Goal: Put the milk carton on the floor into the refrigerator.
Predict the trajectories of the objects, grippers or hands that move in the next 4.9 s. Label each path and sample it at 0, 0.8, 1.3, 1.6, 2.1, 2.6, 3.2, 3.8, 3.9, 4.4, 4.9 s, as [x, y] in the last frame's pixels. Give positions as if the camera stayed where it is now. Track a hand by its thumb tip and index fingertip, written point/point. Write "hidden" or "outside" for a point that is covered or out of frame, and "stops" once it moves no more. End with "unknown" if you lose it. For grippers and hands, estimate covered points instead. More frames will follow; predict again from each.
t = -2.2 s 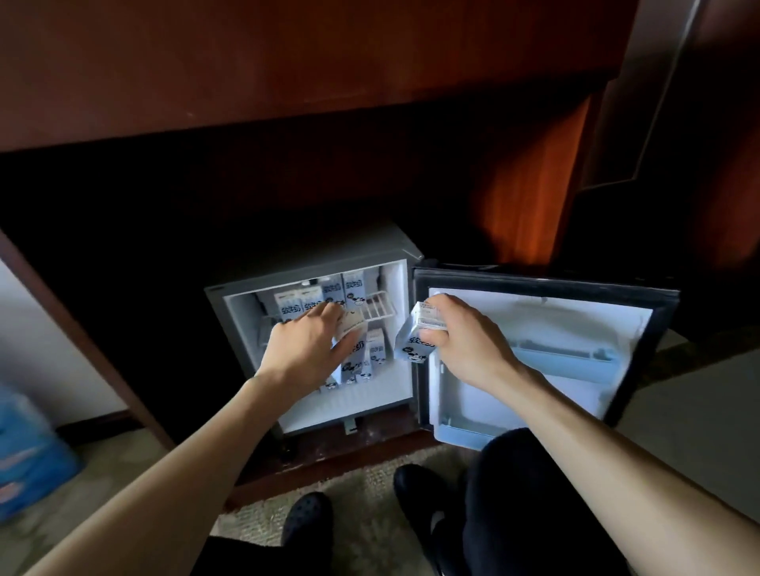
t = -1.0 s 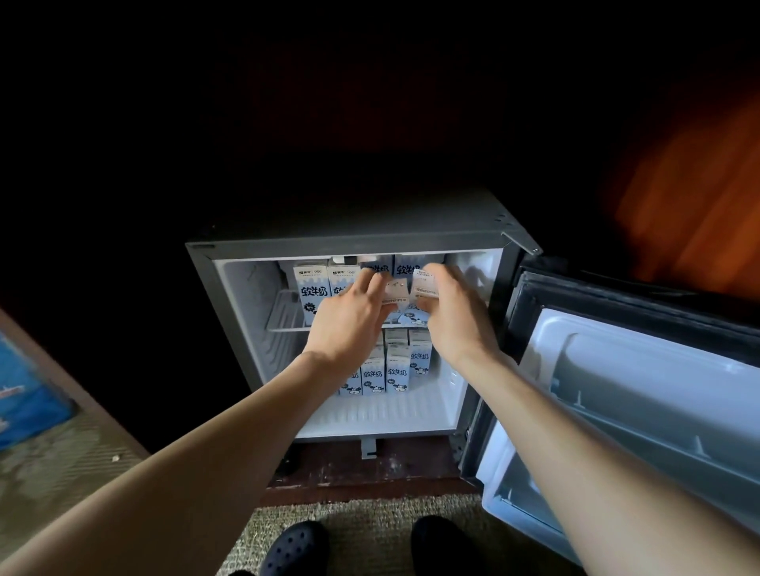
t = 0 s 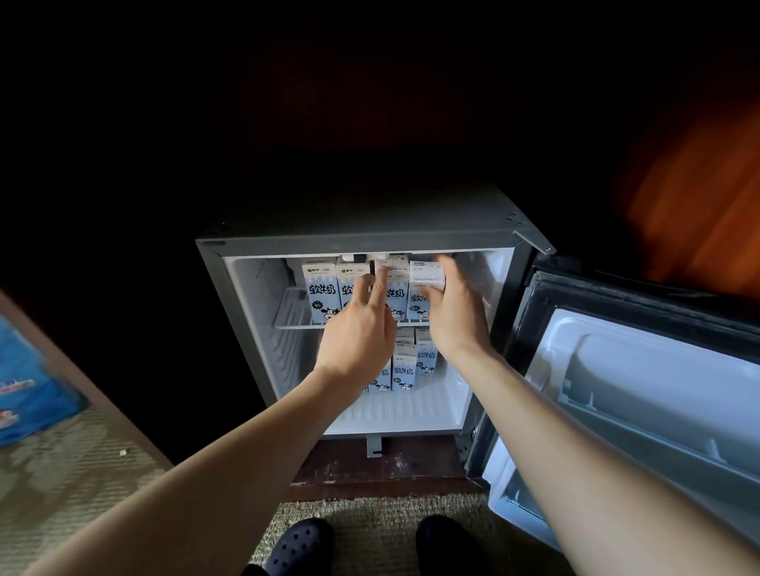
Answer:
left hand: [387, 305]/[379, 261] [382, 333]/[387, 293] [377, 352]/[388, 308] [385, 366]/[395, 319] [719, 551]/[706, 445] outside outside outside outside outside outside
right hand: [428, 285]/[433, 257] [426, 285]/[431, 281] [423, 318]/[432, 301] [447, 357]/[445, 321] outside outside outside outside outside outside outside

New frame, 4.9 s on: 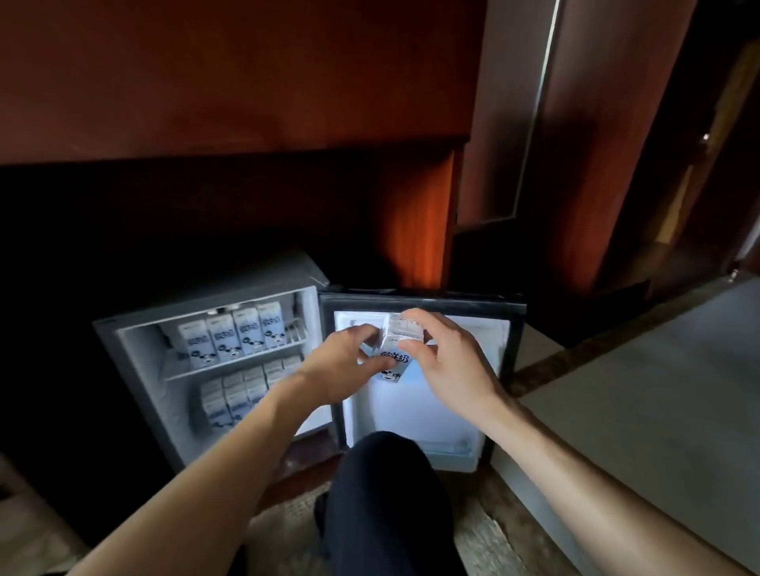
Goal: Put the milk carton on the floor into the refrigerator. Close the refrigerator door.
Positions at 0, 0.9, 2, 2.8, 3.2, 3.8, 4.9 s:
blue and white milk carton: [398, 347] [271, 376] [292, 385] [289, 385] [289, 385] [296, 376] [296, 376]
left hand: [395, 360]/[383, 353] [276, 382]/[265, 380] [264, 399]/[273, 374] [267, 404]/[273, 376] [268, 410]/[272, 378] [261, 421]/[275, 384] [390, 378]/[393, 329]
right hand: [406, 341]/[400, 319] [272, 361]/[281, 362] [298, 375]/[300, 371] [304, 387]/[292, 362] [304, 387]/[290, 363] [295, 408]/[278, 379] [450, 341]/[454, 296]

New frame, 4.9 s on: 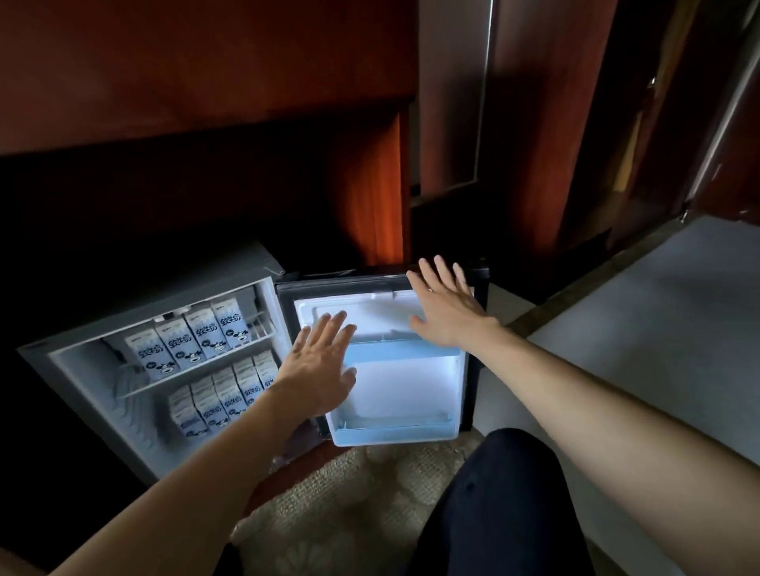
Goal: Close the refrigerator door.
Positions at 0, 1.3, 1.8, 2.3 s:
mini refrigerator door: [386, 356] [360, 414] [272, 437] [238, 413]
left hand: [355, 363]/[353, 312] [292, 426]/[280, 371] [167, 460]/[172, 417] [84, 443]/[51, 383]
right hand: [414, 316]/[414, 269] [354, 388]/[330, 352] [205, 441]/[189, 391] [126, 427]/[95, 364]

